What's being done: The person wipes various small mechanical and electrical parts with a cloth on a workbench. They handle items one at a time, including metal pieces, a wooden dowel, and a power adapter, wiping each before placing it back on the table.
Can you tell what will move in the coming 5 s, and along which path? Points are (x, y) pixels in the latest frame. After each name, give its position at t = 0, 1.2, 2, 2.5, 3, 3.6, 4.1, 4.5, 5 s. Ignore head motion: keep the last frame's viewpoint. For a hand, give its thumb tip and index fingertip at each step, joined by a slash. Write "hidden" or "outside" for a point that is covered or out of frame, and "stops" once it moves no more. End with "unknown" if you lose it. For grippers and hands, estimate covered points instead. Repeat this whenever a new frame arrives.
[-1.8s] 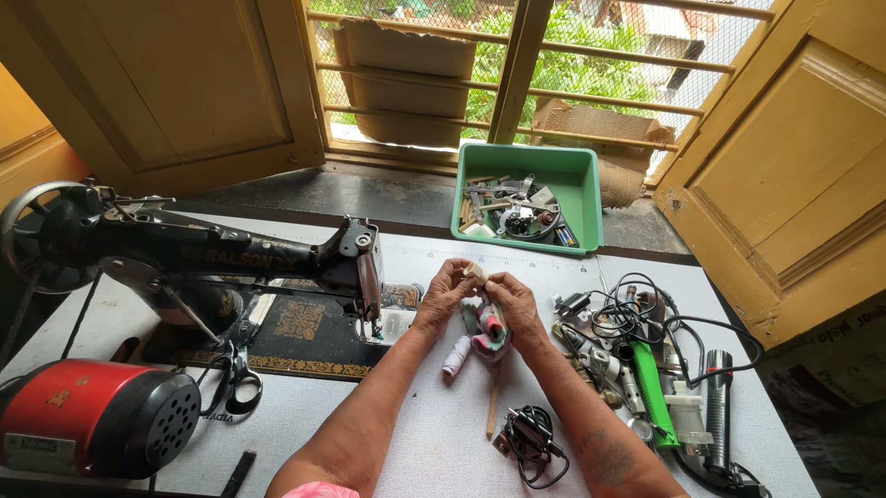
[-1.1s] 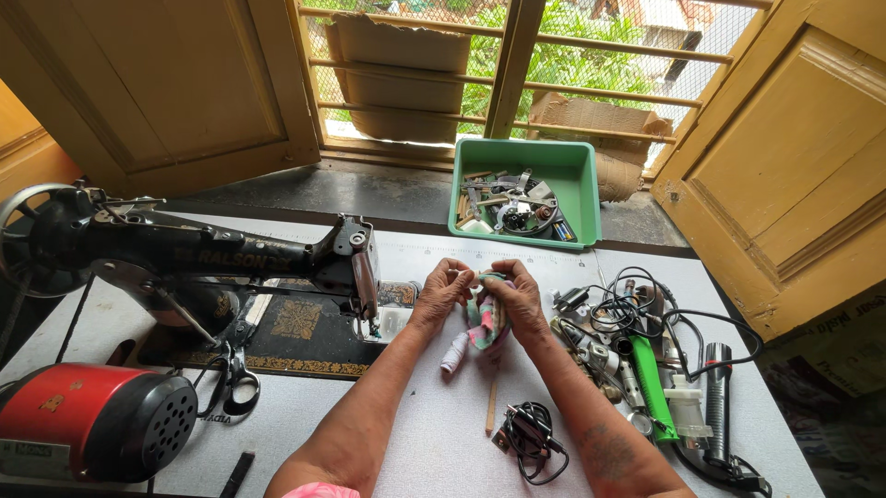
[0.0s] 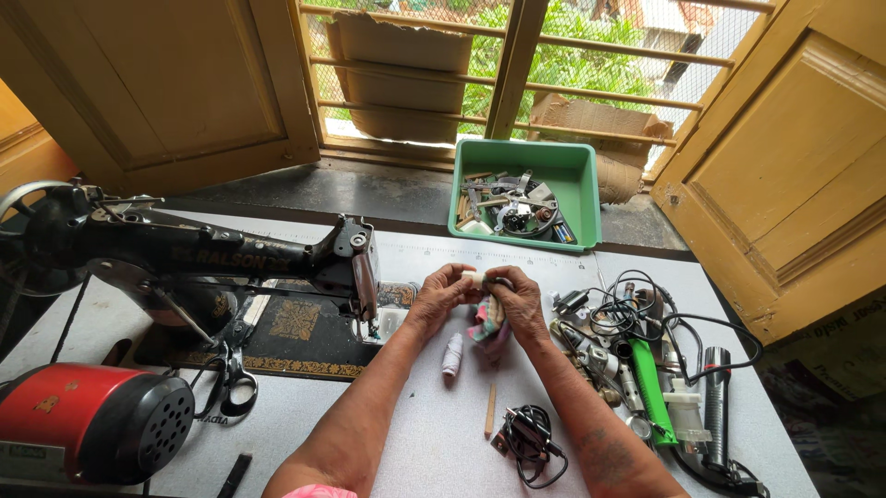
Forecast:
left hand: (469, 278)/(474, 271) (464, 270)/(465, 271) (474, 282)/(474, 265) (476, 285)/(473, 271) (476, 286)/(471, 269) (475, 291)/(473, 272) (465, 270)/(464, 275) (475, 285)/(475, 271) (467, 270)/(466, 287)
right hand: (489, 283)/(489, 275) (484, 280)/(486, 271) (505, 276)/(507, 267) (485, 280)/(482, 274) (482, 286)/(481, 281) (478, 290)/(477, 284) (471, 293)/(469, 287) (485, 282)/(482, 280) (480, 284)/(478, 283)

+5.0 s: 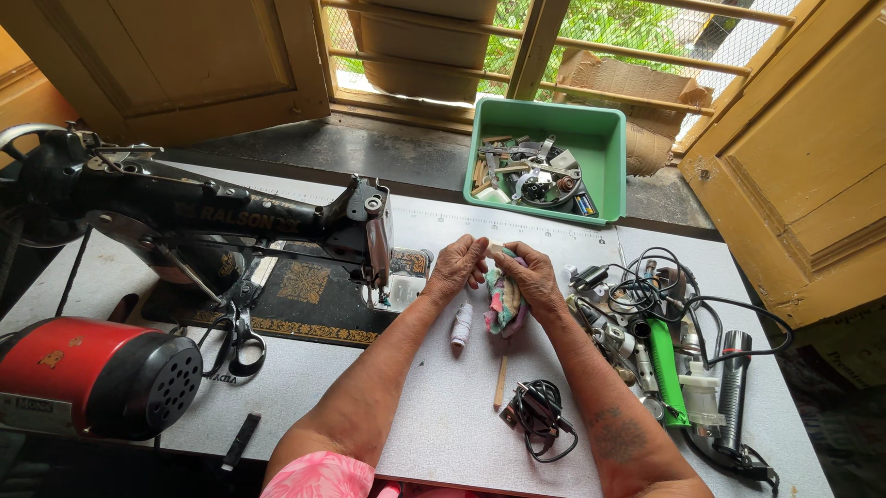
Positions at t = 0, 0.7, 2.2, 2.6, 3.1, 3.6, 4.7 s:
green and pink cloth: (504, 300) (488, 305) (536, 296) (541, 320) (573, 398) (526, 307) (577, 324)
small cream plastic fitting: (491, 250) (491, 252) (521, 141) stops
coiled black cable: (543, 418) (543, 418) (543, 418) (543, 418) (530, 423) (491, 329) (491, 329)
left hand: (484, 240)/(482, 258) (486, 248)/(487, 255) (488, 263)/(489, 252) (491, 268)/(490, 258) (493, 268)/(493, 259) (497, 261)/(494, 261) (503, 277)/(500, 268)
right hand: (498, 256)/(495, 254) (499, 252)/(496, 242) (517, 258)/(540, 245) (529, 300)/(514, 275) (522, 400)/(511, 393) (519, 290)/(513, 274) (581, 275)/(583, 269)

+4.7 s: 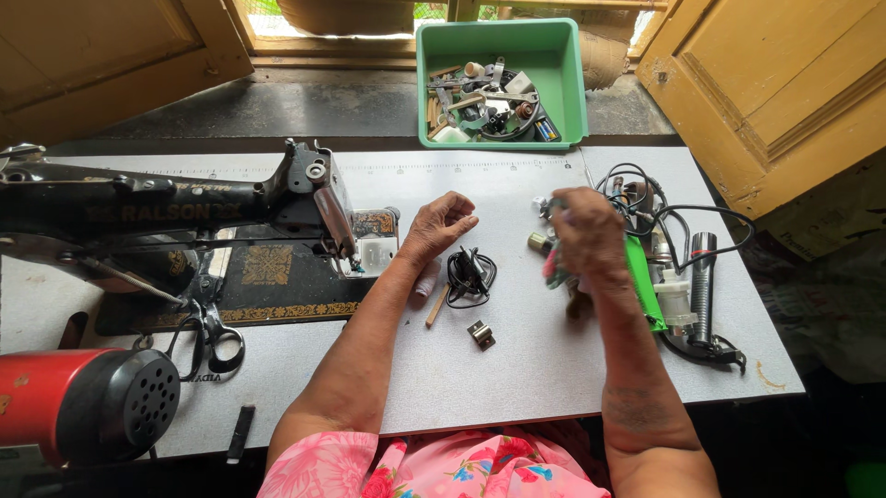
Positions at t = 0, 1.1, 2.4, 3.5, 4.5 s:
green and pink cloth: (556, 256) (500, 204) (492, 199) (506, 195) (489, 216)
bent black metal rod: hidden (471, 193) (472, 200) (461, 178) (469, 202)
left hand: (477, 221)/(471, 212) (466, 198)/(469, 196) (468, 201)/(471, 198) (442, 180)/(454, 176) (483, 215)/(470, 180)
right hand: (554, 205)/(556, 199) (496, 154)/(500, 158) (490, 188)/(482, 174) (506, 169)/(510, 171) (491, 177)/(486, 180)

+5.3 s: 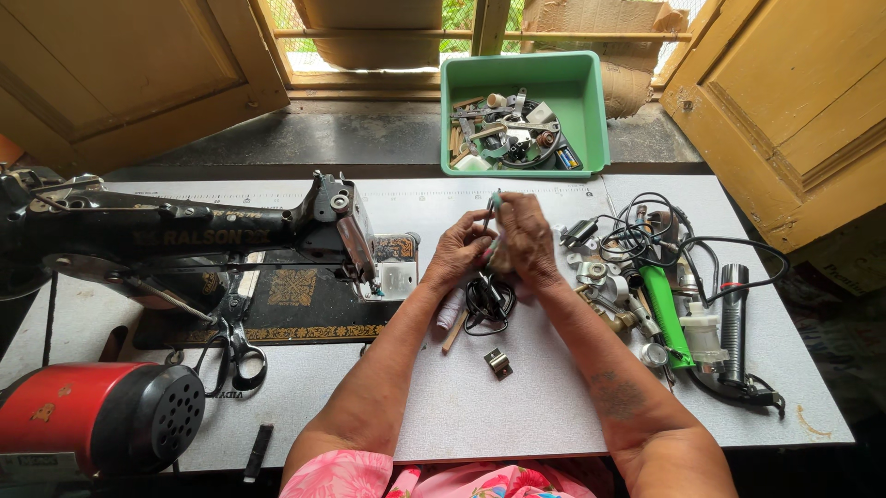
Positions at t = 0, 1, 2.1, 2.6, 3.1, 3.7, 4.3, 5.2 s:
green and pink cloth: (496, 235) (503, 247) (507, 255) (540, 175) (535, 351) (538, 264) (554, 268) (498, 222)
bent black metal rod: (491, 219) (484, 212) (477, 210) (525, 101) (487, 119) hidden hidden hidden
left hand: (490, 240)/(495, 214) (471, 215)/(481, 207) (461, 207)/(467, 196) (464, 216)/(469, 220) (472, 223)/(474, 224) (477, 224)/(477, 224) (523, 282)/(527, 236) (467, 219)/(467, 203)
right hand: (505, 205)/(500, 202) (499, 214)/(497, 212) (501, 217)/(500, 225) (550, 124)/(546, 130) (503, 290)/(495, 292) outside/(634, 464) outside (530, 215)/(526, 197)

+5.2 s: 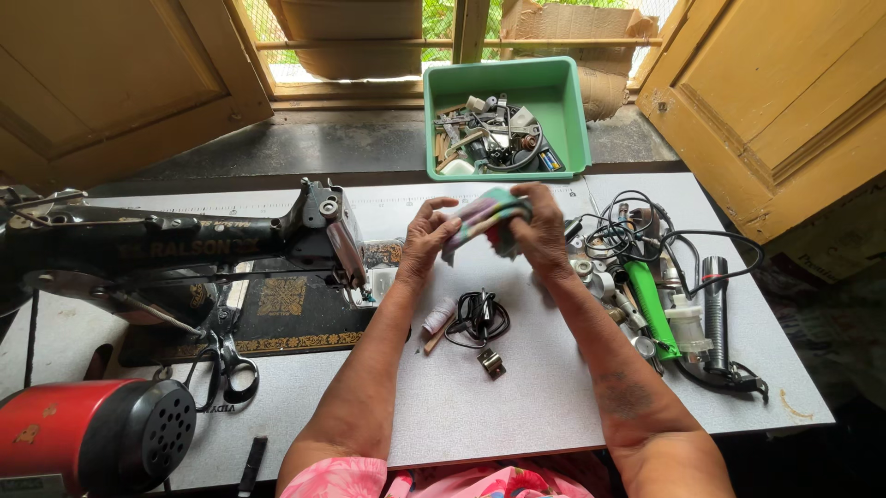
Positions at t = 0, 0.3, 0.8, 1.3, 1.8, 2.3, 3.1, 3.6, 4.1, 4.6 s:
green and pink cloth: (487, 221) (497, 209) (450, 229) (452, 229) (441, 231) (452, 235) (459, 228) (444, 228) stops
black and cream cylindrical part: hidden hidden (492, 223) (502, 208) (483, 219) (464, 230) (476, 218) stops
left hand: (458, 219)/(456, 204) (453, 208)/(474, 213) (452, 216)/(446, 201) (438, 210)/(452, 209) (432, 210)/(444, 217) (443, 214)/(459, 220) (473, 227)/(466, 204) (460, 222)/(455, 213) (452, 217)/(449, 206) (442, 210)/(449, 210)
right hand: (519, 214)/(514, 196) (501, 216)/(509, 196) (495, 244)/(495, 237) (498, 217)/(500, 204) (453, 246)/(455, 238) (469, 222)/(466, 222) (489, 213)/(481, 212) (484, 214)/(472, 213) (473, 227)/(463, 215) (467, 233)/(466, 221)

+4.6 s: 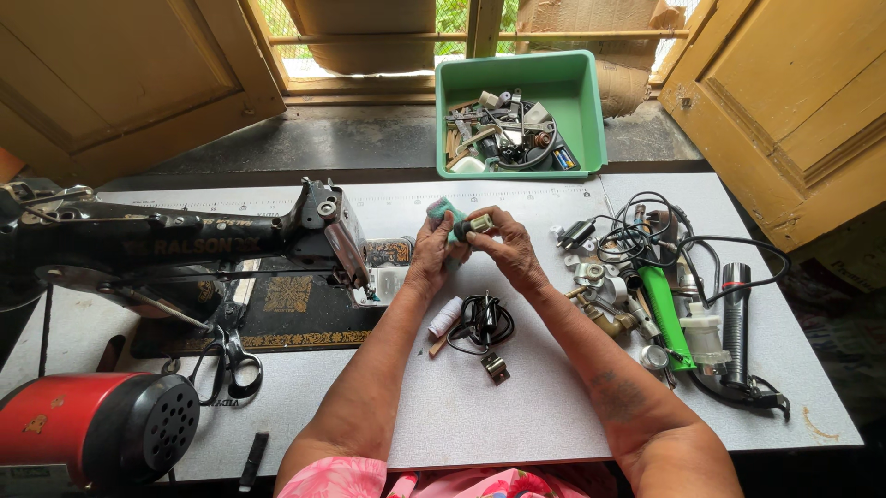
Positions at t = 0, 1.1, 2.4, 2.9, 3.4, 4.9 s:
black and cream cylindrical part: (475, 225) (475, 226) (507, 194) (488, 107) stops
black power adapter with cord: (577, 234) (577, 234) (577, 234) (577, 234) (577, 234) (510, 284)
right hand: (469, 237)/(469, 225) (472, 236)/(464, 223) (518, 188)/(505, 191) (514, 155)/(506, 160) (488, 364)/(442, 316) (508, 258)/(513, 254)

